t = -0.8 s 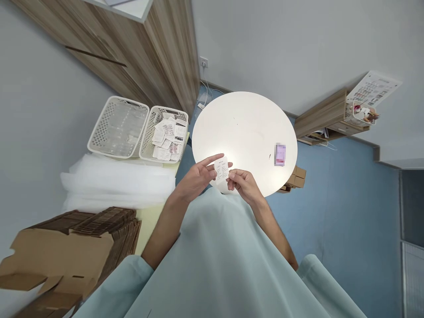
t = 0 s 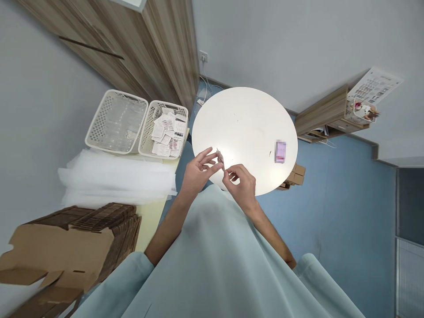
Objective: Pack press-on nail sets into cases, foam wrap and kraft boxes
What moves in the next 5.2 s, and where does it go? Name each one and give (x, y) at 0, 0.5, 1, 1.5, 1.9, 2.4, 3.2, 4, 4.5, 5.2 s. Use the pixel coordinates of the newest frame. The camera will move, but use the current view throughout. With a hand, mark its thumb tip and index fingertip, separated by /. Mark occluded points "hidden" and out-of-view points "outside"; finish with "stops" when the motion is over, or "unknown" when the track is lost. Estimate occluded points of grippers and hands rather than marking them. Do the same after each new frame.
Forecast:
white card of pink press-on nails: (220, 160) (222, 163) (224, 174) (223, 169) (224, 173) (223, 169) (214, 167) (209, 166) stops
left hand: (223, 163)/(214, 148) (215, 160)/(210, 151) (224, 173)/(228, 169) (222, 173)/(215, 164) (231, 180)/(231, 167) (231, 179)/(221, 159) (211, 167)/(206, 160) (144, 159)/(143, 152) (130, 142)/(118, 135) (125, 132)/(109, 127)
right hand: (227, 171)/(226, 175) (232, 171)/(232, 174) (217, 191)/(220, 160) (227, 178)/(224, 159) (228, 182)/(226, 162) (236, 168)/(236, 173) (211, 173)/(211, 154) (201, 167)/(205, 149) (190, 165)/(194, 144) (189, 166)/(194, 146)

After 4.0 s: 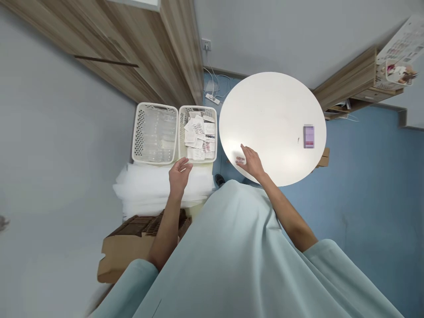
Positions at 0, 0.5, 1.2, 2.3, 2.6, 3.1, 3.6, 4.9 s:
clear hinged plastic case: hidden hidden hidden (266, 159) (285, 161) (300, 167) (293, 168) (227, 181)
left hand: (192, 164)/(187, 157) (168, 149)/(156, 144) (161, 141)/(146, 138) (274, 168)/(266, 152) (291, 168)/(273, 146) (306, 175)/(297, 157) (294, 167)/(286, 162) (222, 183)/(214, 172)
right hand: (238, 163)/(239, 145) (233, 163)/(235, 142) (232, 164)/(235, 144) (274, 165)/(268, 146) (293, 172)/(284, 150) (306, 181)/(296, 157) (303, 180)/(296, 159) (242, 163)/(244, 155)

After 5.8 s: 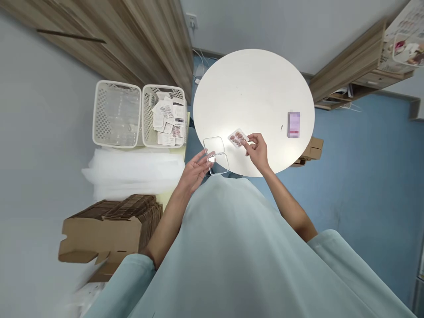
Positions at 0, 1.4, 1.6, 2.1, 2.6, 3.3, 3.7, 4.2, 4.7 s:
white card of pink press-on nails: (238, 138) (254, 171) (248, 171) (239, 163) (236, 162) (222, 154) (214, 150) stops
clear hinged plastic case: (216, 156) (253, 166) (247, 166) (239, 163) (235, 161) (221, 154) (214, 150) stops
left hand: (212, 162)/(208, 149) (249, 167)/(247, 152) (243, 168)/(240, 153) (227, 154)/(229, 147) (227, 157)/(228, 143) (217, 160)/(214, 153) (213, 154)/(207, 151) (212, 152)/(211, 153) (176, 167)/(175, 162)
right hand: (242, 140)/(248, 139) (265, 140)/(260, 146) (255, 137)/(252, 145) (249, 168)/(245, 163) (242, 172)/(244, 171) (226, 159)/(230, 167) (217, 154)/(220, 160) (219, 154)/(220, 157) (205, 159)/(207, 159)

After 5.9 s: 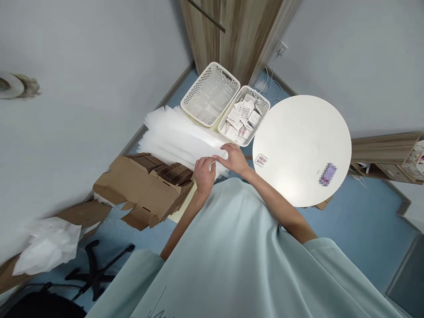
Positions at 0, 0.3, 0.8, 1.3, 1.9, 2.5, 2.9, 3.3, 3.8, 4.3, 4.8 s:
white card of pink press-on nails: (261, 161) (261, 161) (261, 161) (261, 161) (261, 161) (261, 161) (261, 161) (261, 161) (261, 159) (276, 168) (278, 176)
clear hinged plastic case: (261, 161) (261, 161) (261, 161) (261, 161) (261, 161) (261, 161) (261, 161) (261, 161) (261, 159) (276, 168) (278, 176)
white foam wrap sheet: (187, 136) (199, 140) (281, 145) (304, 161) (303, 160) (295, 162) (294, 158) (287, 155) (290, 154) (291, 154) (296, 155)
left hand: (213, 162)/(216, 160) (236, 168)/(220, 152) (280, 152)/(275, 146) (301, 161)/(300, 156) (296, 158)/(296, 159) (298, 159)/(289, 159) (286, 151)/(279, 152) (273, 148)/(271, 148) (259, 163)/(264, 157) (275, 173)/(279, 165) (276, 181)/(281, 173)
right hand: (213, 156)/(218, 151) (235, 152)/(233, 153) (301, 169)/(297, 171) (304, 181)/(302, 185) (305, 174)/(298, 176) (295, 165)/(290, 165) (305, 166)/(302, 167) (296, 162)/(295, 165) (301, 155)/(299, 157) (303, 158)/(303, 158) (295, 177)/(295, 178)

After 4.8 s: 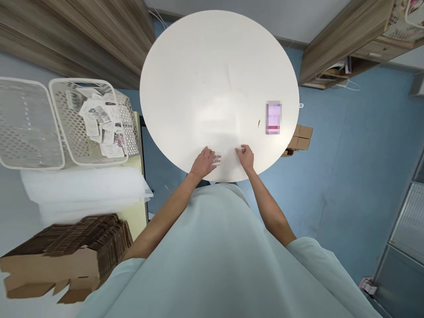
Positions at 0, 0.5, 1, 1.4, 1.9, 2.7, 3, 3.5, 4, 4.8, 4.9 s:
white foam wrap sheet: (219, 122) (219, 123) (217, 122) (210, 121) (207, 122) (207, 123) (208, 125) (210, 126) (209, 127) (204, 121) (204, 121)
left hand: (216, 166)/(218, 153) (219, 168)/(218, 157) (217, 169)/(218, 155) (208, 163)/(210, 163) (208, 161)/(208, 162) (210, 162)/(211, 154) (222, 174)/(219, 160) (223, 175)/(221, 159) (216, 173)/(220, 161) (210, 156)/(210, 159) (210, 153)/(209, 159)
right hand: (236, 148)/(240, 147) (240, 159)/(241, 163) (229, 164)/(232, 168) (214, 165)/(215, 169) (217, 165)/(218, 166) (220, 162)/(222, 164) (220, 162)/(222, 165) (221, 161)/(225, 163) (231, 164)/(222, 158) (221, 154)/(221, 152) (220, 152)/(221, 151)

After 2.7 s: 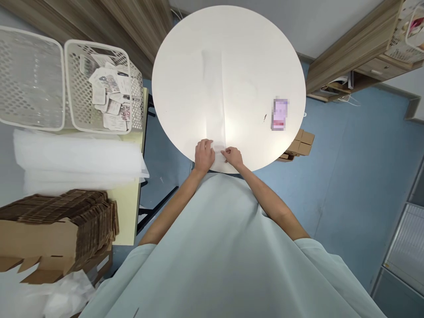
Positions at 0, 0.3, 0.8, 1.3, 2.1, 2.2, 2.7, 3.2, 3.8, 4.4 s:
white foam wrap sheet: (214, 110) (215, 111) (217, 112) (215, 114) (211, 107) (211, 107) (211, 105) (215, 120) stops
left hand: (212, 149)/(214, 141) (222, 163)/(221, 149) (224, 164)/(224, 147) (217, 161)/(222, 150) (213, 143)/(212, 147) (213, 141)/(211, 147) (212, 136)/(218, 133) (222, 159)/(220, 146) (213, 145)/(210, 149) (213, 143)/(216, 134)
right hand: (222, 151)/(224, 153) (222, 151)/(224, 155) (223, 150)/(227, 153) (233, 153)/(224, 147) (224, 143)/(224, 141) (223, 141)/(224, 141) (223, 138)/(216, 136) (224, 157)/(219, 148) (225, 142)/(225, 144) (224, 141)/(218, 133)

